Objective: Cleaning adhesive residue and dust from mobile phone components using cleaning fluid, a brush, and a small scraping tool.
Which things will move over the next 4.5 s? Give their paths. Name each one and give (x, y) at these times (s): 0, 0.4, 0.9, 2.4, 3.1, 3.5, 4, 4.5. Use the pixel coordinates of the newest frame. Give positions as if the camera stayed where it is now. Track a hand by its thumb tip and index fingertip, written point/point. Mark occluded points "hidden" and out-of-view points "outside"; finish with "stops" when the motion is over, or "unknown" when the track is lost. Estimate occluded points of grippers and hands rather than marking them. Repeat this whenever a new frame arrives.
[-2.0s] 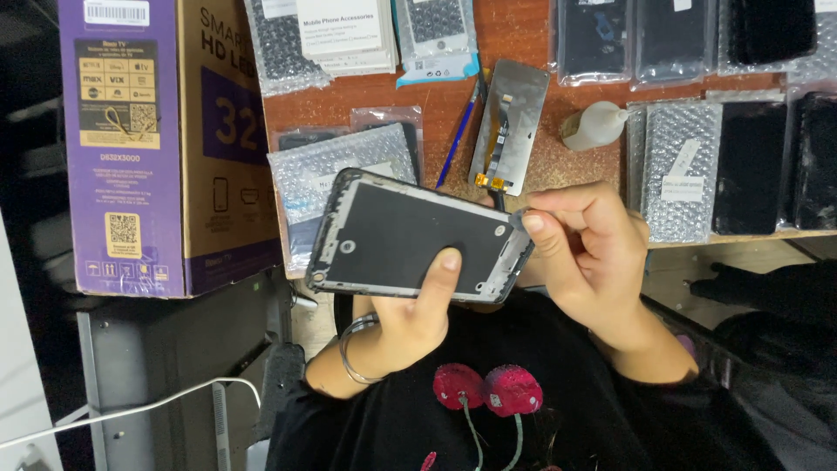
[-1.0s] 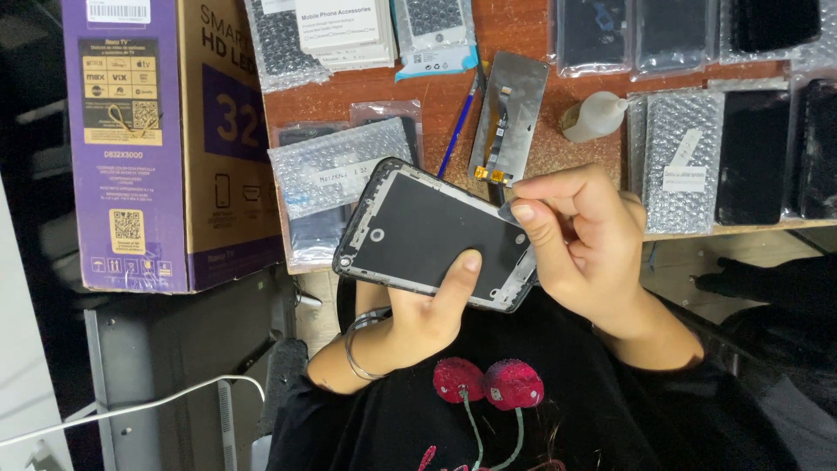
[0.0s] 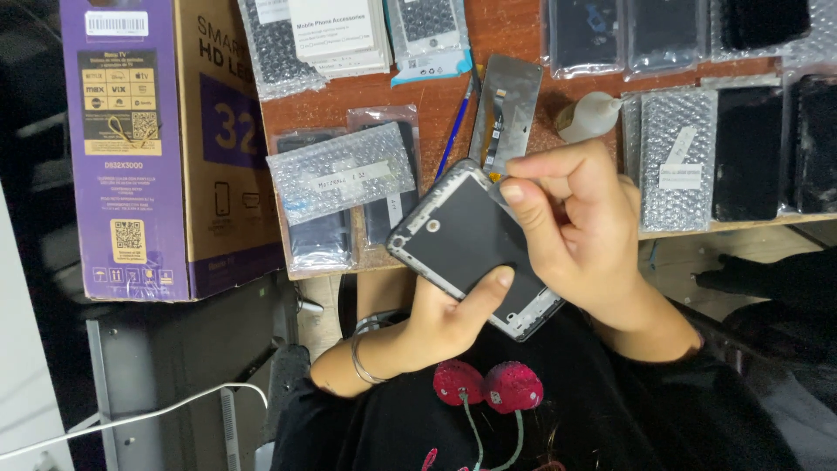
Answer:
black and silver phone frame: (477, 249) (457, 241) (443, 252) (477, 207) (473, 206) (468, 207) (480, 220) (476, 216)
small grey scraping pick: (498, 187) (507, 206) (568, 176) (437, 254) hidden hidden hidden hidden
left hand: (505, 276)/(506, 232) (493, 267)/(490, 227) (469, 272)/(477, 235) (442, 203)/(503, 190) (445, 211)/(499, 213) (436, 201)/(483, 216) (453, 209)/(508, 218) (423, 208)/(503, 229)
right hand: (514, 185)/(525, 173) (524, 202)/(535, 193) (591, 168)/(604, 157) (449, 255)/(445, 248) (465, 229)/(464, 228) (442, 256)/(439, 248) (452, 243)/(455, 243) (452, 245)/(455, 242)

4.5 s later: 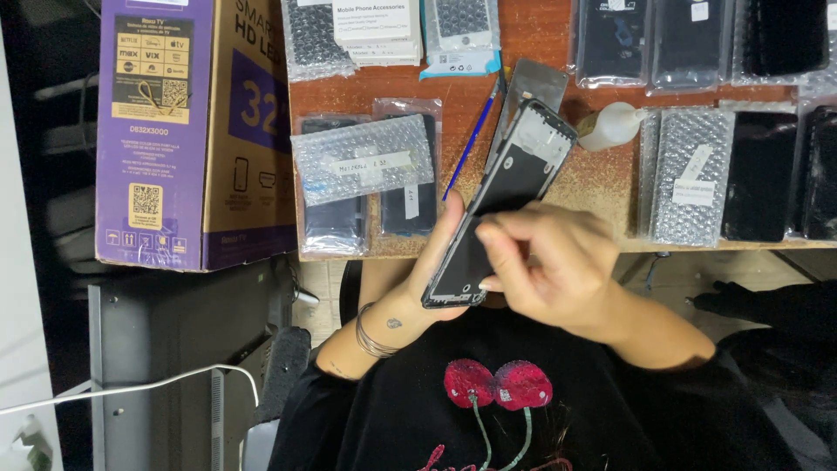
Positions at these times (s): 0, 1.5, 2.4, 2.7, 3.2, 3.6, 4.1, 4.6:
black and silver phone frame: (502, 204) (495, 207) (491, 200) (491, 207) (502, 214) (457, 181) (471, 211) (474, 220)
small grey scraping pick: hidden (487, 198) (460, 223) (483, 189) (509, 185) (536, 206) (562, 192) (545, 191)
left hand: (450, 194)/(527, 218) (455, 210)/(520, 217) (439, 210)/(502, 221) (446, 202)/(511, 205) (451, 216)/(526, 244) (417, 204)/(484, 141) (391, 202)/(485, 178) (434, 332)/(483, 177)
right hand: (485, 225)/(488, 222) (494, 186)/(498, 191) (470, 220)/(471, 229) (491, 188)/(488, 195) (526, 184)/(525, 189) (550, 210)/(539, 201) (575, 186)/(574, 181) (558, 193)/(556, 192)

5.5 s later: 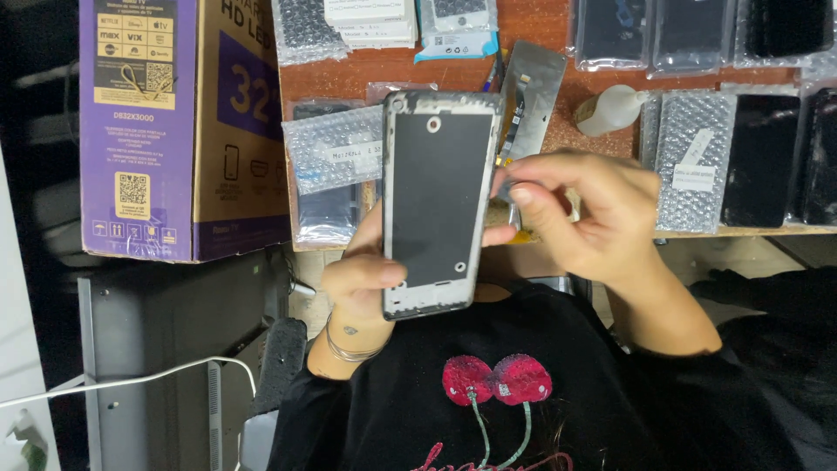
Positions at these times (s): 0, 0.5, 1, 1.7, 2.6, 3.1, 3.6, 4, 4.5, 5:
black and silver phone frame: (438, 203) (453, 205) (456, 203) (452, 201) (438, 202) (439, 198) (440, 202) (419, 198) (434, 200) (431, 202)
small grey scraping pick: (506, 190) (499, 183) (501, 185) (496, 185) (493, 193) (492, 191) (493, 195) (500, 210) (486, 214) (480, 214)
left hand: (403, 268)/(459, 158) (450, 236)/(451, 185) (453, 234)/(453, 187) (451, 234)/(453, 190) (442, 237)/(440, 187) (446, 235)/(442, 182) (445, 235)/(444, 181) (429, 238)/(420, 191) (440, 237)/(440, 193) (437, 237)/(435, 194)
right hand: (518, 189)/(517, 173) (508, 180)/(508, 168) (509, 179)/(506, 170) (505, 181)/(503, 169) (502, 190)/(507, 178) (501, 184)/(499, 180) (503, 194)/(501, 188) (513, 210)/(515, 195) (494, 217)/(498, 206) (490, 214)/(489, 202)

